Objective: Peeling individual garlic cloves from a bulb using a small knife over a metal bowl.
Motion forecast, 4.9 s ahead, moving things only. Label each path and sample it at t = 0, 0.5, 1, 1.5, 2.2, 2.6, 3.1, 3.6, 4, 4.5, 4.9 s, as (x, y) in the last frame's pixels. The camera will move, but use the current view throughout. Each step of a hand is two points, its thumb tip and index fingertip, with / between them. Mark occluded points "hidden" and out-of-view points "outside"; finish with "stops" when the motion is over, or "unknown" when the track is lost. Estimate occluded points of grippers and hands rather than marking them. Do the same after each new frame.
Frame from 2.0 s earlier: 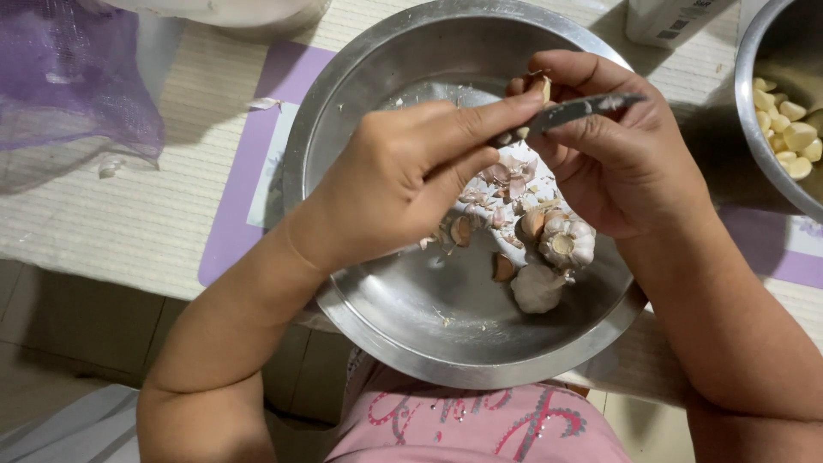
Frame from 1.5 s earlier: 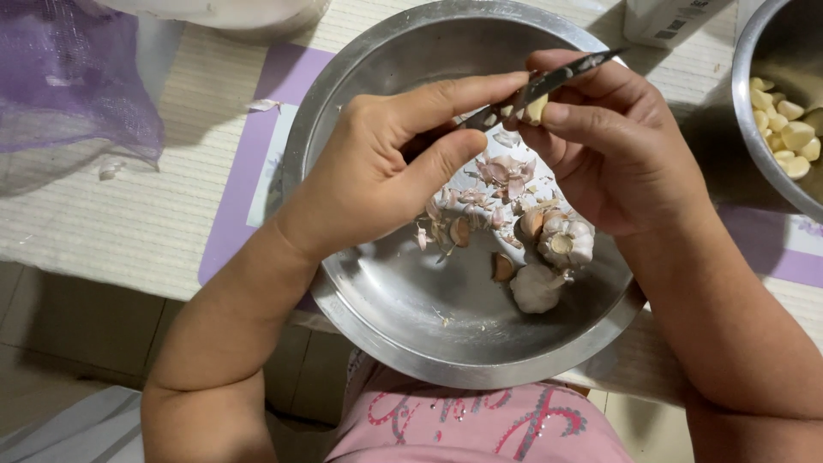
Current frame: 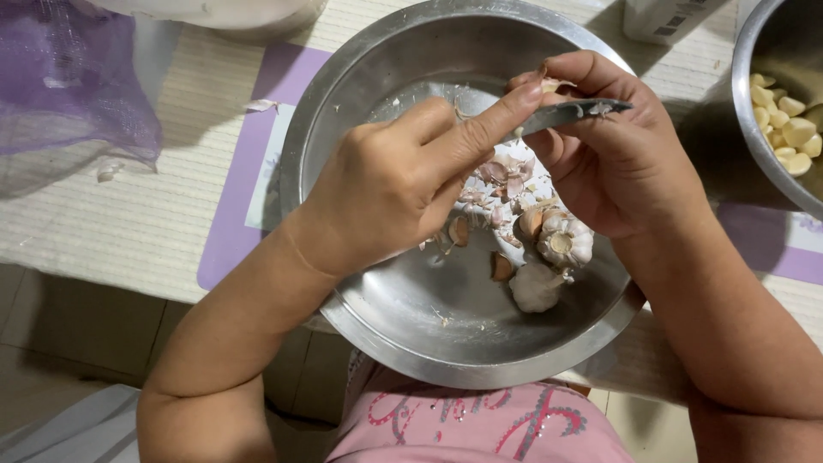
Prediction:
small paring knife: (530, 123) (508, 104) (510, 120) (511, 110) (498, 118) (484, 83) (466, 55) (506, 97) (520, 120) (522, 117) (504, 107)
slim garlic clove: (549, 87) (534, 108) (526, 96) (530, 93) (529, 92) (535, 86) (552, 80) (552, 62) (543, 84) (541, 87) (524, 92)
left hand: (474, 147)/(528, 101) (480, 129)/(509, 68) (483, 148)/(507, 59) (482, 138)/(518, 77) (478, 137)/(521, 93) (466, 111)/(502, 54) (454, 95)/(479, 17) (484, 134)/(511, 60) (495, 154)/(524, 74) (487, 146)/(521, 82) (485, 138)/(517, 80)
right hand: (550, 118)/(551, 74) (539, 115)/(542, 74) (535, 111)/(544, 76) (532, 111)/(546, 75) (531, 113)/(552, 75) (551, 105)/(564, 71) (576, 95)/(558, 50) (566, 78)/(559, 37) (556, 94)/(551, 66) (550, 102)/(547, 78) (546, 104)/(541, 74)

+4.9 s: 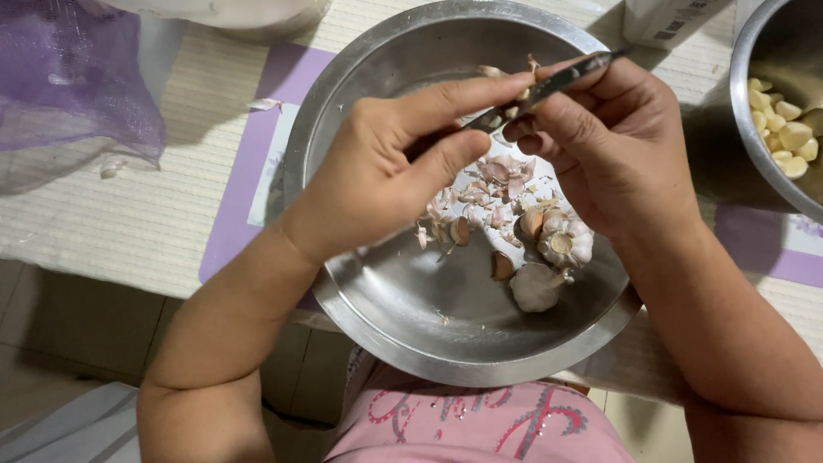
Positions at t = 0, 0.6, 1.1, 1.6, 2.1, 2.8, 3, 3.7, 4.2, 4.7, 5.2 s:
small paring knife: (508, 109) (473, 67) (490, 87) (506, 104) (520, 125) (514, 107) (499, 87) (532, 118) (522, 122) (530, 120) (495, 110)
slim garlic clove: (527, 95) (534, 105) (544, 93) (548, 96) (547, 93) (538, 100) (539, 92) (548, 83) (545, 87) (551, 86) (540, 90)
left hand: (488, 140)/(521, 83) (469, 105)/(491, 33) (474, 118)/(490, 65) (486, 137)/(523, 67) (493, 155)/(531, 84) (485, 138)/(525, 78) (479, 125)/(513, 56) (476, 152)/(533, 93) (494, 155)/(526, 77) (481, 149)/(533, 96) (479, 132)/(519, 73)
right hand: (549, 107)/(544, 78) (537, 127)/(555, 54) (542, 120)/(571, 34) (535, 126)/(575, 55) (535, 132)/(560, 71) (532, 126)/(555, 64) (544, 122)/(559, 61) (542, 122)/(551, 60) (535, 125)/(548, 58) (532, 129)/(555, 76) (535, 121)/(550, 64)

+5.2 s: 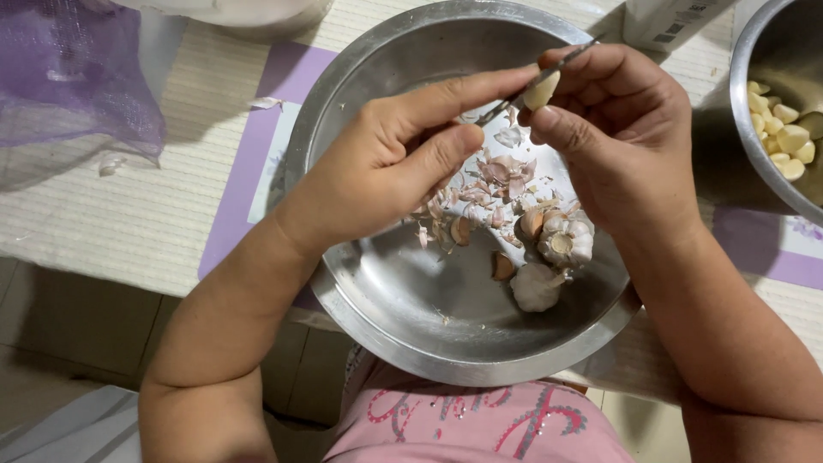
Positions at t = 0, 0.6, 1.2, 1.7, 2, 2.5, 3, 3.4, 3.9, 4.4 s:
small paring knife: (498, 109) (519, 121) (518, 115) (518, 118) (524, 117) (494, 91) (516, 121) (526, 112) (516, 118) (490, 78)
slim garlic clove: (541, 90) (546, 87) (545, 87) (545, 86) (549, 85) (541, 87) (548, 78) (553, 72) (547, 75) (542, 83)
left hand: (481, 131)/(522, 73) (491, 152)/(534, 85) (486, 146)/(535, 87) (491, 149)/(531, 78) (486, 151)/(534, 89) (477, 120)/(516, 54) (489, 152)/(528, 68) (483, 146)/(531, 86) (487, 147)/(522, 61) (469, 111)/(501, 37)
right hand: (536, 121)/(552, 64) (530, 122)/(552, 73) (522, 121)/(554, 78) (529, 122)/(552, 72) (528, 119)/(552, 75) (542, 117)/(551, 60) (556, 105)/(557, 46) (553, 105)/(561, 53) (559, 101)/(554, 41) (556, 108)/(550, 47)

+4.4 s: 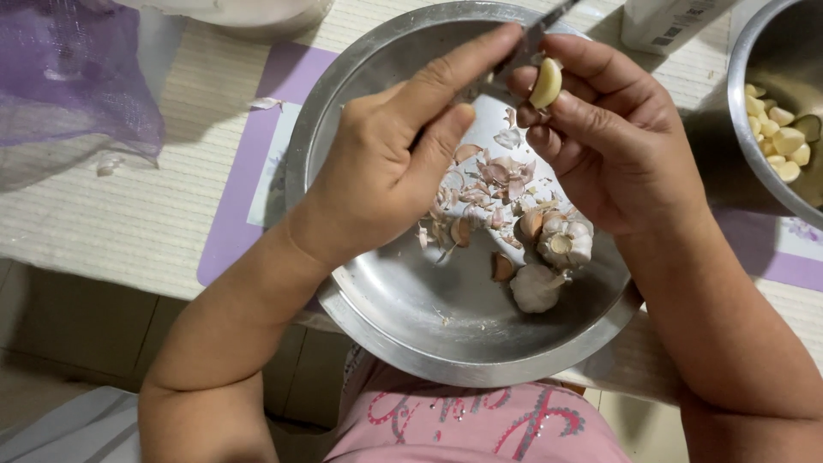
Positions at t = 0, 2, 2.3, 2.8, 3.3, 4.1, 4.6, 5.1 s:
small paring knife: (495, 77) (469, 96) (470, 96) (498, 90) (529, 142) (536, 138) (522, 114) (463, 51)
plump garlic clove: (460, 231) (460, 231) (447, 241) (486, 183) (545, 93) (545, 91) (547, 85) (528, 104)
left hand: (474, 110)/(506, 37) (460, 116)/(474, 65) (462, 118)/(472, 63) (470, 129)/(489, 73) (499, 176)/(527, 104) (497, 168)/(530, 111) (496, 141)/(529, 94) (458, 81)/(473, 16)
right hand: (559, 108)/(553, 47) (677, 277)/(584, 145) (508, 263)/(452, 264) (512, 166)/(499, 140) (558, 123)/(530, 65) (541, 128)/(525, 70) (544, 112)/(533, 61) (543, 120)/(529, 62)

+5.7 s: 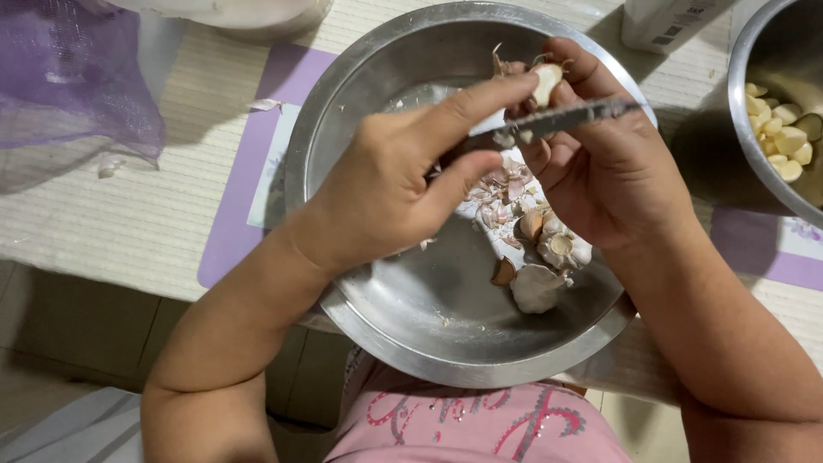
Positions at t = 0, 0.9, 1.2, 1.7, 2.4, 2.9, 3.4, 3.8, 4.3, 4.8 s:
small paring knife: (527, 129) (531, 118) (533, 111) (516, 108) (462, 56) (521, 118) (514, 105) (503, 107) (475, 62) (501, 79)
plump garlic clove: (545, 84) (546, 88) (543, 86) (538, 97) (538, 100) (546, 90) (555, 91) (549, 88) (548, 97) (553, 85)
left hand: (499, 156)/(521, 82) (493, 151)/(524, 79) (487, 144)/(524, 85) (487, 140)/(523, 76) (467, 98)/(477, 13) (489, 148)/(526, 80) (485, 137)/(523, 75) (483, 131)/(525, 82) (467, 99)/(491, 25) (481, 122)/(493, 64)
right hand: (559, 102)/(550, 50) (552, 118)/(546, 60) (549, 121)/(544, 63) (556, 106)/(538, 50) (562, 105)/(540, 75) (574, 97)/(556, 65) (560, 105)/(559, 56) (560, 96)/(557, 40) (561, 110)/(550, 55) (561, 105)/(567, 60)

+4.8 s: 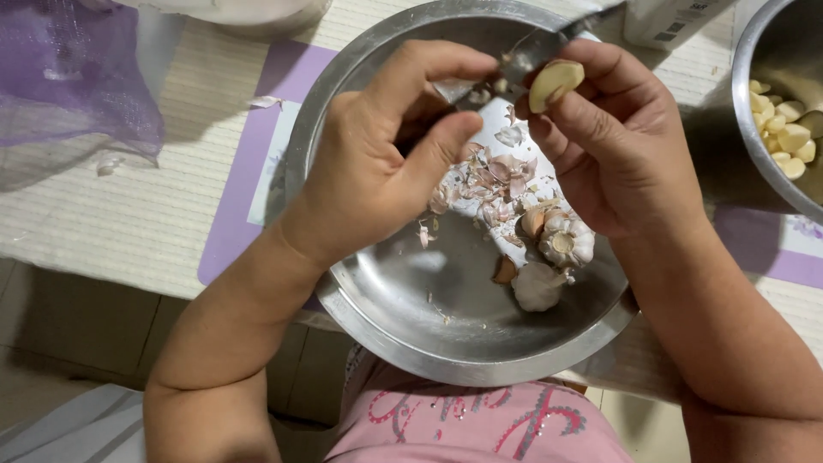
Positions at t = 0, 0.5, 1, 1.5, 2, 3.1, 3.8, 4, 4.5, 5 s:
small paring knife: (502, 78) (532, 133) (533, 124) (537, 134) (540, 133) (527, 133) (522, 119) (524, 123) stops
plump garlic clove: (554, 85) (572, 100) (574, 87) (567, 100) (576, 102) (540, 97) stops
left hand: (482, 122)/(494, 64) (502, 167)/(542, 93) (497, 156)/(541, 90) (502, 164)/(537, 78) (502, 165)/(542, 100) (504, 161)/(523, 79) (493, 150)/(521, 92) (498, 155)/(523, 84) stops
right hand: (562, 104)/(568, 59) (552, 130)/(584, 84) (557, 126)/(583, 85) (562, 122)/(582, 82) (558, 137)/(590, 91) (546, 124)/(551, 70) (531, 132)/(543, 82) stops

